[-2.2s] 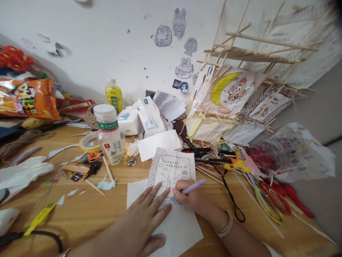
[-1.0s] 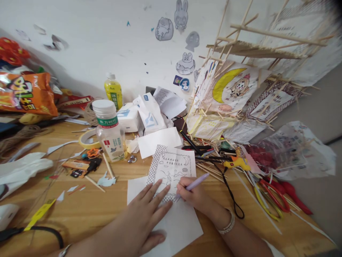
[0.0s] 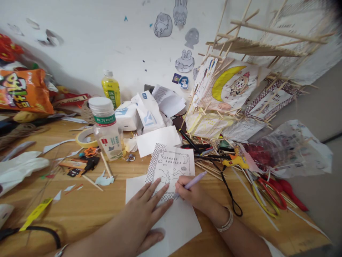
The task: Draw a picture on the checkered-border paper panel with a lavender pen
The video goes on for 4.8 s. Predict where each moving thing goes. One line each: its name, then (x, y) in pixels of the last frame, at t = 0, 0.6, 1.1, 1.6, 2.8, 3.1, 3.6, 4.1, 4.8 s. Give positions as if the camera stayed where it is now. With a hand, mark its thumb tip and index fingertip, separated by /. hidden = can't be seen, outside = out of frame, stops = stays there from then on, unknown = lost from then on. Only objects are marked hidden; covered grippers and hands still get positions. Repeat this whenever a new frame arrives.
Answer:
checkered-border paper panel: (171, 171) (169, 171) (169, 171) (169, 171) (166, 170) (166, 171) (166, 170) (167, 170) (164, 168)
left hand: (161, 232)/(174, 203) (161, 235)/(172, 203) (161, 236)/(173, 201) (160, 235)/(173, 201) (165, 244)/(171, 200) (165, 243)/(171, 199) (164, 242)/(170, 200) (165, 243)/(171, 200) (166, 243)/(167, 200)

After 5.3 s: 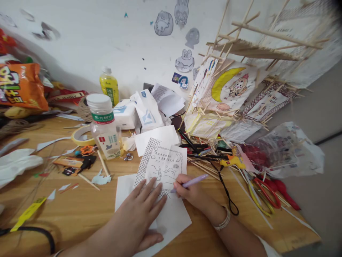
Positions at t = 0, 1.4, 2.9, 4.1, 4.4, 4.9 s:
lavender pen: (191, 182) (190, 180) (191, 176) (193, 173) (198, 174) (199, 178)
checkered-border paper panel: (161, 168) (161, 168) (159, 168) (158, 165) (158, 167) (154, 169)
right hand: (172, 184)/(180, 193) (174, 184)/(184, 191) (186, 164)/(181, 164) (178, 170)/(183, 161) (184, 171)/(185, 163) (186, 167)/(180, 160)

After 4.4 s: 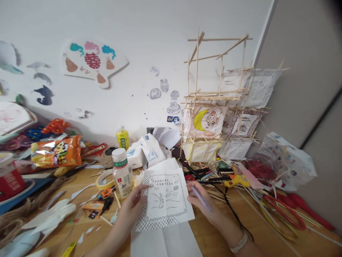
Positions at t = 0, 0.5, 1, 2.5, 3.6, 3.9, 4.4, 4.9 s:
lavender pen: (200, 198) (201, 202) (198, 212) (198, 223) (198, 217) (198, 214) (196, 210) (195, 208)
left hand: (144, 193)/(148, 186) (164, 229)/(175, 229) (166, 236)/(178, 232) (168, 241)/(176, 233) stops
right hand: (188, 198)/(188, 190) (189, 193)/(183, 188) (180, 214)/(186, 222) (179, 221)/(187, 231) (180, 215)/(189, 225) (181, 213)/(189, 222) (181, 213)/(188, 219) (181, 213)/(188, 218)

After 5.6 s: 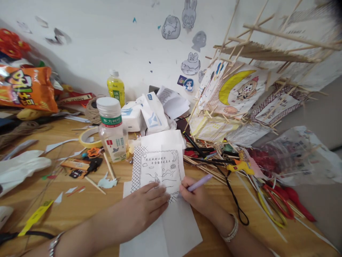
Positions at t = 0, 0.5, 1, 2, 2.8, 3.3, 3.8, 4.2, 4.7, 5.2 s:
lavender pen: (197, 186) (196, 185) (199, 189) (198, 193) (198, 193) (200, 187) stops

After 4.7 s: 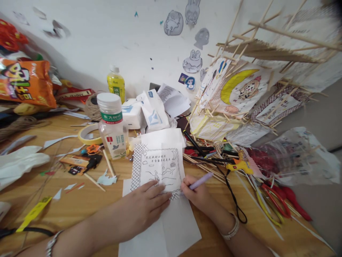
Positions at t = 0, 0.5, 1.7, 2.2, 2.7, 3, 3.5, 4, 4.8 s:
lavender pen: (198, 183) (198, 183) (200, 191) (199, 191) (201, 188) (200, 187) (200, 186) (200, 184) (200, 183)
left hand: (163, 214)/(171, 203) (163, 215)/(171, 204) (163, 221)/(175, 211) stops

